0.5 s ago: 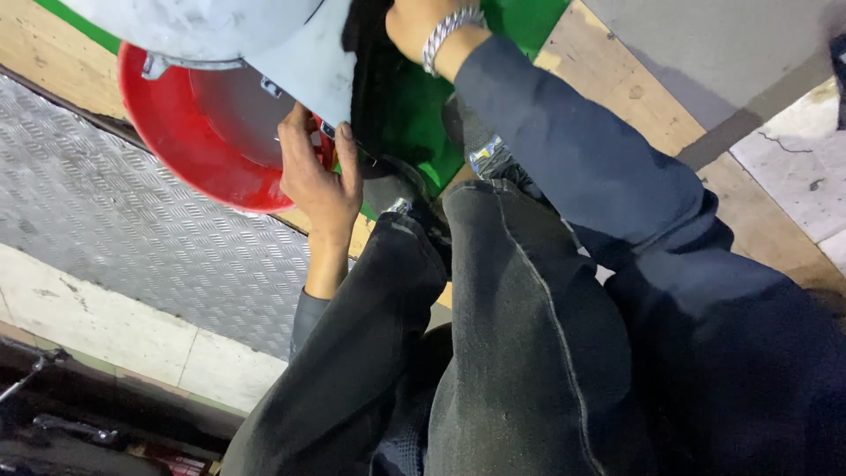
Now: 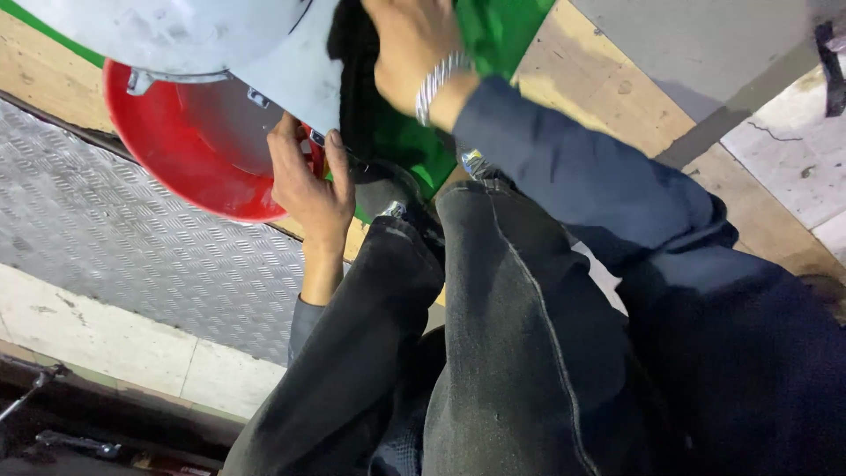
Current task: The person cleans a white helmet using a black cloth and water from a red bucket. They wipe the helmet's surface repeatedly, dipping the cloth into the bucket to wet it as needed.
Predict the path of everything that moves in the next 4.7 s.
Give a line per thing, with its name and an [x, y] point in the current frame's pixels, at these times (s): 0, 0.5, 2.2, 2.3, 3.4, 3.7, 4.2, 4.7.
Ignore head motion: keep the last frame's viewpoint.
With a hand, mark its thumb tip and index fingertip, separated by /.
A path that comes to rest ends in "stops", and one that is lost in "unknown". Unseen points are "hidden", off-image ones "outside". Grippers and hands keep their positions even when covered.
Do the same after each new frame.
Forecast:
black sandpaper-like cloth: hidden hidden hidden hidden [374, 35] [400, 12] hidden hidden
left hand: [329, 133]/[293, 107] [336, 130]/[300, 104] [339, 131]/[303, 106] [338, 131]/[301, 107] [219, 106]/[260, 102] [162, 120]/[226, 98] [294, 128]/[270, 97] [343, 122]/[295, 99]
right hand: [395, 39]/[363, 5] [392, 68]/outside [413, 49]/[405, 15] [399, 56]/[385, 9] [403, 100]/[356, 27] [412, 69]/outside [415, 58]/outside [397, 51]/outside

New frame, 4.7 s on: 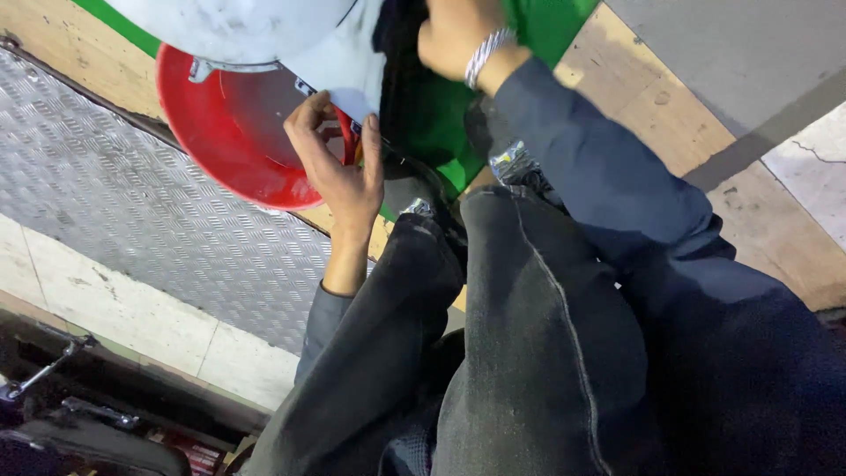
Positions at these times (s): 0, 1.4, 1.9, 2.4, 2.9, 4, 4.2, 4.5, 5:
black sandpaper-like cloth: hidden hidden outside [405, 44] [407, 25] [405, 39] outside outside outside
right hand: [426, 49]/outside [445, 41]/outside [427, 66]/outside [412, 107]/[393, 17] [411, 91]/[391, 9] [415, 108]/[393, 19] [427, 77]/outside [434, 61]/outside [432, 66]/outside

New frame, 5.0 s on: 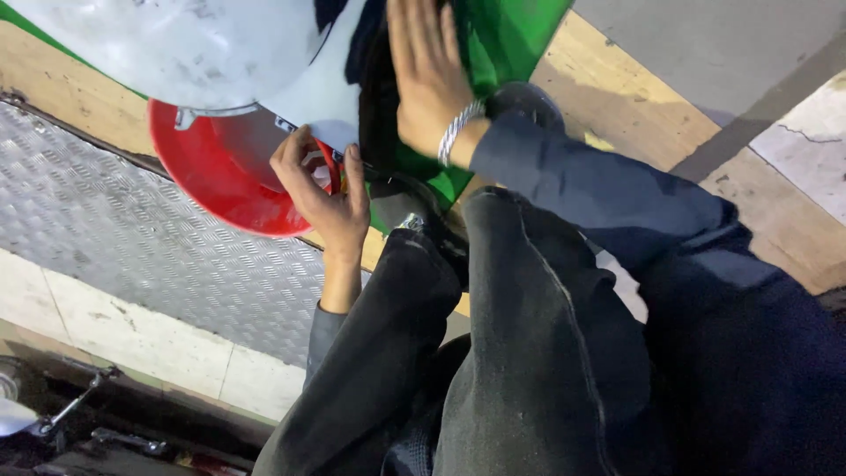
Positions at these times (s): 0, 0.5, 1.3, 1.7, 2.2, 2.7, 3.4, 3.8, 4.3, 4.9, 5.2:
black sandpaper-like cloth: [414, 19] [402, 28] [425, 11] [415, 17] [402, 27] [361, 77] [393, 21] [405, 3] [373, 53] [367, 38] [345, 70]
right hand: [410, 91]/[392, 6] [401, 114]/[380, 32] [419, 67]/outside [413, 72]/outside [398, 99]/[379, 17] [389, 141]/[352, 64] [389, 93]/[365, 6] [404, 80]/outside [381, 122]/[353, 42] [381, 100]/[345, 28] [369, 130]/[332, 55]

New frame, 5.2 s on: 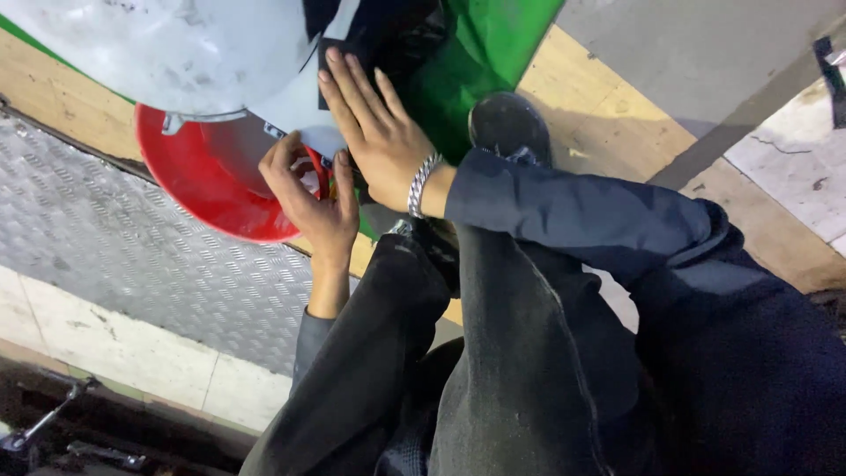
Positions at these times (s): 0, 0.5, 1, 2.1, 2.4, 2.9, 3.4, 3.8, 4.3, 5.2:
black sandpaper-like cloth: [338, 74] [369, 42] [403, 15] [351, 63] [369, 70] [363, 79] [403, 26] [408, 25] [389, 33] [355, 63]
left hand: [340, 151]/[297, 132] [343, 150]/[300, 133] [344, 151]/[300, 133] [342, 147]/[297, 130] [341, 145]/[297, 127] [342, 146]/[296, 128] [345, 149]/[300, 128] [345, 149]/[300, 130] [344, 149]/[299, 131] [409, 132]/[380, 77]
right hand: [362, 135]/[325, 59] [384, 108]/[351, 25] [394, 77]/outside [365, 128]/[343, 47] [375, 137]/[357, 61] [378, 131]/[349, 61] [392, 95]/[379, 17] [397, 95]/[385, 13] [390, 111]/[367, 28] [433, 23]/[448, 0]

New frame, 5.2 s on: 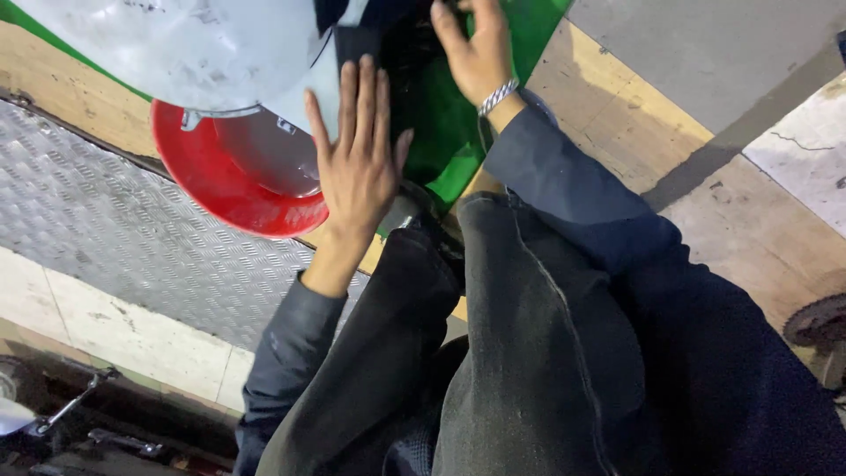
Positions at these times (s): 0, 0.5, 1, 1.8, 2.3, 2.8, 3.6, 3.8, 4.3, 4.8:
black sandpaper-like cloth: [357, 56] [352, 69] [359, 28] [372, 28] [379, 29] [366, 43] [378, 23] [369, 84] [367, 82] [364, 56]
left hand: [411, 125]/[382, 69] [380, 139]/[364, 80] [395, 122]/[378, 37] [417, 80]/[393, 14] [410, 92]/[396, 16] [404, 130]/[378, 51] [409, 118]/[394, 36] [416, 161]/[380, 86] [408, 162]/[380, 88] [405, 139]/[375, 61]
right hand: [437, 15]/outside [438, 11]/outside [420, 34]/outside [416, 30]/[432, 13] [426, 27]/[430, 20] [426, 25]/[448, 13] [432, 28]/outside stops

